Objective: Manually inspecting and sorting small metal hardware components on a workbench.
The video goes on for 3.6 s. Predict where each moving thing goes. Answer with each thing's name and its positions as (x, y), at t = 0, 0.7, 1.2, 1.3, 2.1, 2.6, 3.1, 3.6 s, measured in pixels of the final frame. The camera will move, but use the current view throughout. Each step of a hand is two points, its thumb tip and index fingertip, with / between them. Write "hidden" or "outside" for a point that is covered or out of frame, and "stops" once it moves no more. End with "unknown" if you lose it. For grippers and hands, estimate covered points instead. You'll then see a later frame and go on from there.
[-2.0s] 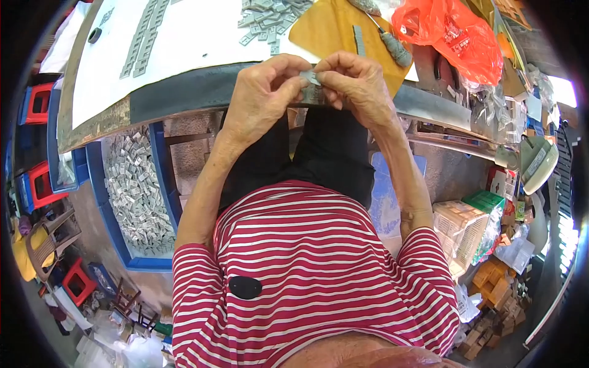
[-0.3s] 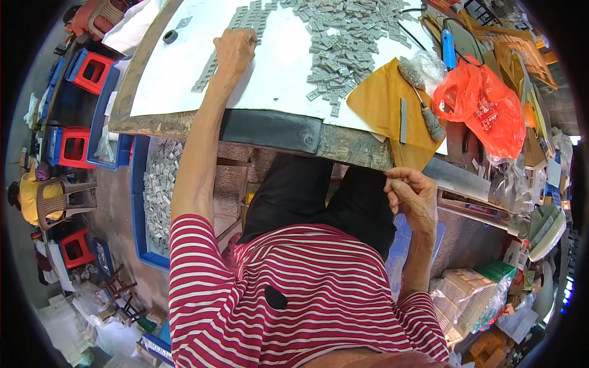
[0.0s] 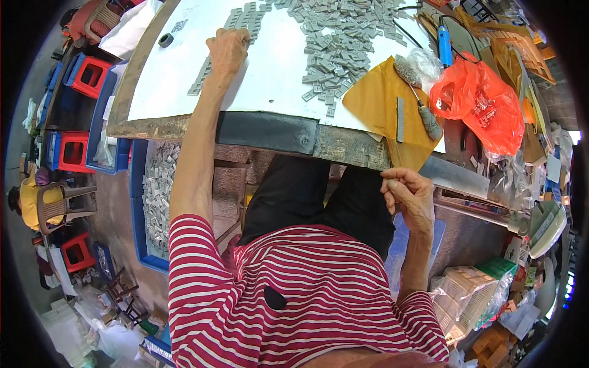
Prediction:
small gray metal plate: hidden hidden hidden hidden (296, 75) (285, 88) (343, 99) (355, 123)
left hand: (243, 41)/(245, 38) (299, 49)/(300, 43) (303, 52)/(309, 39) (301, 55)/(306, 42) (295, 83)/(299, 67) (293, 89)/(295, 76) (341, 109)/(344, 97) (354, 123)/(354, 116)

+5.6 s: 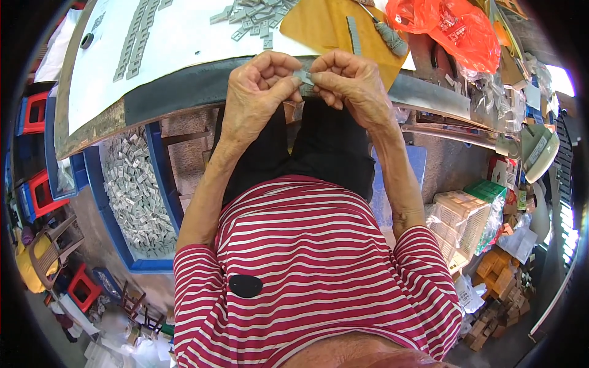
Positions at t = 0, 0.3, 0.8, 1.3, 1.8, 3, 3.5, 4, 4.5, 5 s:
small gray metal plate: (305, 78) (304, 80) (289, 59) (186, 14) (168, 15) hidden (161, 10) stops
small gray metal plate: (218, 18) (218, 18) (218, 18) (218, 18) (218, 18) (218, 18) (220, 17) (237, 27) (263, 46) (279, 51)
left hand: (297, 78)/(298, 67) (298, 80)/(299, 69) (289, 70)/(291, 60) (190, 21)/(187, 17) (167, 20)/(164, 13) (188, 12)/(189, 6) (216, 25)/(212, 17) (231, 19)/(236, 10) (252, 46)/(270, 31) (271, 53)/(276, 39)
right hand: (315, 77)/(313, 73) (313, 77)/(309, 74) (308, 61)/(305, 62) (336, 64)/(324, 61) (351, 92)/(340, 87) (350, 103)/(341, 98) (369, 64)/(359, 60) (355, 18)/(354, 13) stops

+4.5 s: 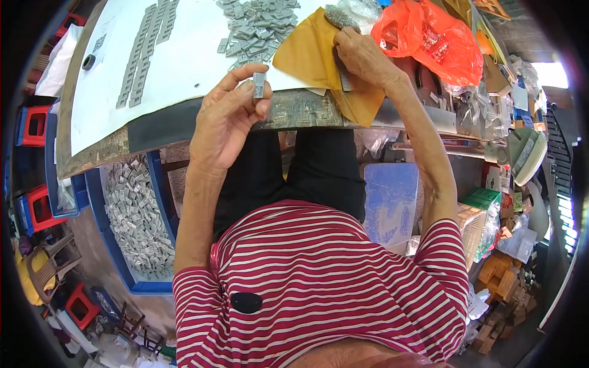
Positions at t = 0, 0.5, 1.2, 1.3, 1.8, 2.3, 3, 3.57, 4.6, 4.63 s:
small gray metal plate: (259, 86) (272, 89) (288, 93) (291, 92) (293, 95) (291, 102) (291, 109) (291, 105) (173, 49) (172, 48)
left hand: (248, 83)/(264, 68) (265, 90)/(269, 75) (280, 92)/(282, 78) (282, 91)/(285, 79) (285, 97)/(286, 87) (286, 102)/(285, 90) (286, 105)/(287, 92) (286, 106)/(288, 93) (179, 52)/(175, 46) (177, 52)/(173, 47)
right hand: (342, 47)/(342, 43) (343, 45)/(342, 40) (314, 90)/(309, 88) (310, 93)/(305, 90) (310, 88)/(303, 86) (304, 98)/(301, 92) (301, 102)/(298, 101) (303, 98)/(300, 97) (333, 109)/(320, 103) (334, 111)/(322, 106)

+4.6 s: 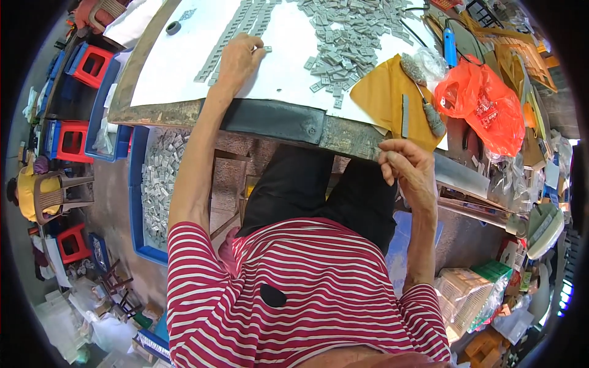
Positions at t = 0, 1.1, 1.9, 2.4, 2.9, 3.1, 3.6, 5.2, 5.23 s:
small gray metal plate: (266, 49) hidden (254, 42) stops
small gray metal plate: (309, 63) (309, 63) (302, 59) (307, 66) (317, 100) (324, 108) (343, 110) (362, 126) (362, 127)
left hand: (265, 53)/(262, 47) (249, 40)/(254, 37) (308, 63)/(307, 53) (309, 71)/(310, 61) (316, 96)/(314, 91) (322, 105)/(321, 98) (338, 109)/(339, 105) (354, 126)/(359, 121) (354, 127)/(359, 122)
right hand: (392, 152)/(382, 144) (392, 172)/(386, 163) (403, 163)/(395, 156) (412, 95)/(412, 90) (408, 95)/(408, 91) (407, 95)/(407, 92) (411, 95)/(411, 89) (377, 125)/(373, 120) (376, 126)/(373, 120)

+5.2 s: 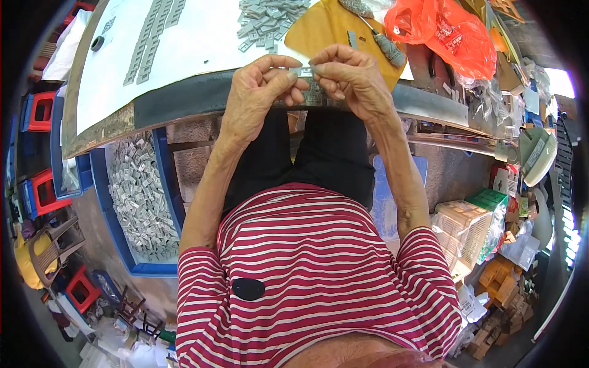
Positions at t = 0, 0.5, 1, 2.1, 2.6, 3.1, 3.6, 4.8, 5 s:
small gray metal plate: (305, 72) (305, 75) (307, 84) (337, 90) (347, 98) (343, 100) (225, 32) (173, 35) (174, 33)
left hand: (293, 73)/(299, 67) (293, 73)/(303, 67) (295, 78)/(305, 73) (329, 96)/(330, 78) (337, 104)/(337, 88) (335, 104)/(333, 89) (227, 35)/(221, 31) (170, 37)/(168, 31) (169, 38)/(166, 33)
right hand: (319, 66)/(314, 61) (317, 74)/(316, 71) (317, 80)/(316, 79) (344, 83)/(344, 82) (350, 92)/(350, 91) (358, 86)/(347, 90) (368, 100)/(355, 99) (294, 151)/(295, 154) (296, 150)/(295, 152)

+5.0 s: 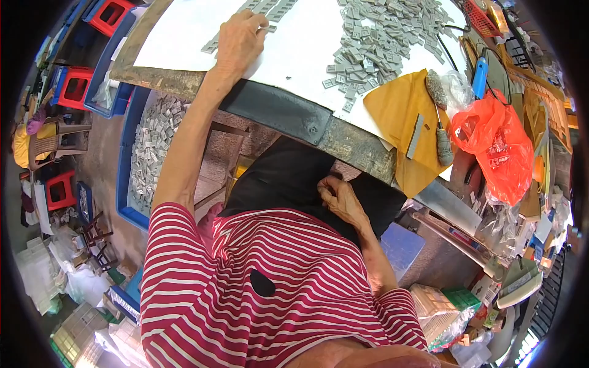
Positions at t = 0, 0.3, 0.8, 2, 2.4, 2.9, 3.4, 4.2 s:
small gray metal plate: hidden hidden hidden (327, 73) (317, 74) (322, 72) (326, 65) (339, 69)
left hand: (265, 30)/(263, 24) (273, 32)/(265, 27) (273, 26)/(265, 23) (330, 75)/(337, 67) (319, 77)/(326, 70) (320, 76)/(327, 68) (328, 69)/(331, 60) (335, 72)/(335, 65)
right hand: (323, 190)/(321, 191) (323, 188)/(321, 189) (324, 188)/(322, 187) (434, 143)/(434, 138) (427, 126)/(430, 124) (429, 129)/(431, 128) (427, 131)/(429, 129) (433, 141)/(430, 139)

